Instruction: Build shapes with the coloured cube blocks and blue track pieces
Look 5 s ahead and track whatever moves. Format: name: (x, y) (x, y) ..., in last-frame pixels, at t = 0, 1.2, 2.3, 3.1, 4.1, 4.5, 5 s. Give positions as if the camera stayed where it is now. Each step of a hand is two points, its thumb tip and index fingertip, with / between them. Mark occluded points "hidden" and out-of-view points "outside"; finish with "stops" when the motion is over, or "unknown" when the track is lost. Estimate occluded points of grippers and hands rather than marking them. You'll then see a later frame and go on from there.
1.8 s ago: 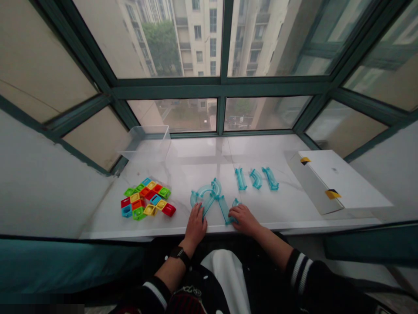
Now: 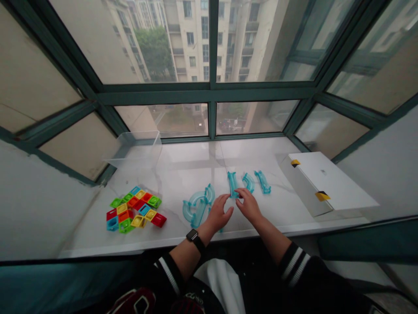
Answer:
left hand: (231, 208)/(231, 195) (236, 205)/(232, 191) (236, 205)/(232, 190) (237, 202)/(229, 190) (188, 221)/(188, 219) stops
right hand: (238, 199)/(233, 191) (240, 192)/(234, 184) (239, 198)/(238, 187) (238, 201)/(237, 190) (223, 229)/(222, 217) (236, 221)/(227, 211) (223, 230)/(218, 225)

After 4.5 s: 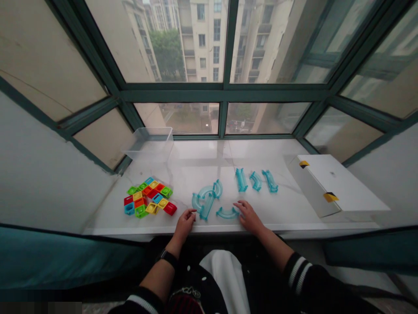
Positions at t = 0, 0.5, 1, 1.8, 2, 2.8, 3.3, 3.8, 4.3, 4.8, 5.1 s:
curved translucent blue track piece: (227, 215) (228, 212) (236, 208) (239, 205) (241, 206) (258, 179) stops
left hand: (196, 213)/(196, 211) (196, 214)/(196, 211) (197, 214)/(196, 211) (222, 218)/(224, 214) (236, 221)/(238, 213) (261, 201)/(261, 189) (262, 196)/(261, 184) (261, 198)/(260, 186) (261, 198)/(260, 187) (253, 207)/(256, 202) (211, 200)/(210, 203)
right hand: (242, 216)/(234, 205) (229, 223)/(225, 218) (239, 218)/(237, 212) (245, 218)/(242, 215) (247, 219)/(244, 216) (263, 190)/(260, 188) (262, 186)/(259, 185) (261, 187)/(258, 185) (261, 189)/(258, 185) (264, 198)/(262, 189) (254, 211)/(251, 209)

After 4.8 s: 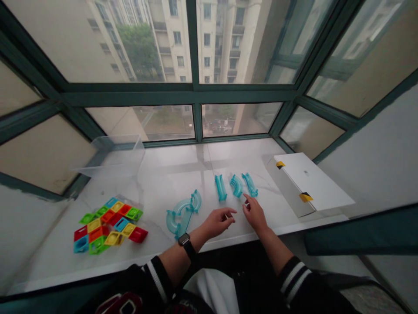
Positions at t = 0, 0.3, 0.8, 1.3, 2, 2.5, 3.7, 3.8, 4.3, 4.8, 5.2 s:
straight translucent blue track piece: (184, 222) (184, 222) (184, 222) (188, 227) (184, 222) (194, 218) (222, 187) stops
left hand: (232, 220)/(236, 213) (185, 221)/(185, 223) (178, 237)/(177, 230) (181, 240)/(182, 233) (184, 239)/(184, 229) (191, 234)/(190, 225) (219, 208)/(220, 199) (220, 207)/(221, 197) stops
right hand: (245, 205)/(242, 196) (236, 221)/(232, 219) (231, 223)/(228, 222) (231, 223)/(228, 222) (231, 223)/(228, 222) (206, 234)/(200, 222) (228, 201)/(224, 197) (229, 199)/(225, 195) (227, 195)/(224, 192) stops

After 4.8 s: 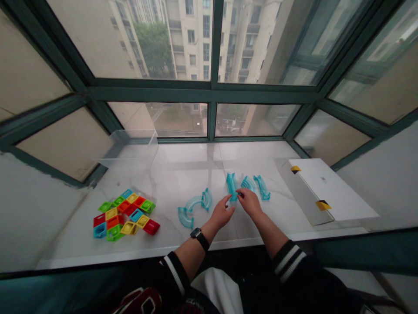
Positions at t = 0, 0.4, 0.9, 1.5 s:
left hand: (234, 208)/(233, 195) (234, 208)/(233, 195) (234, 209)/(234, 195) (207, 219)/(208, 217)
right hand: (239, 196)/(235, 192) (239, 196)/(235, 192) (239, 196)/(235, 192) (239, 224)/(235, 223)

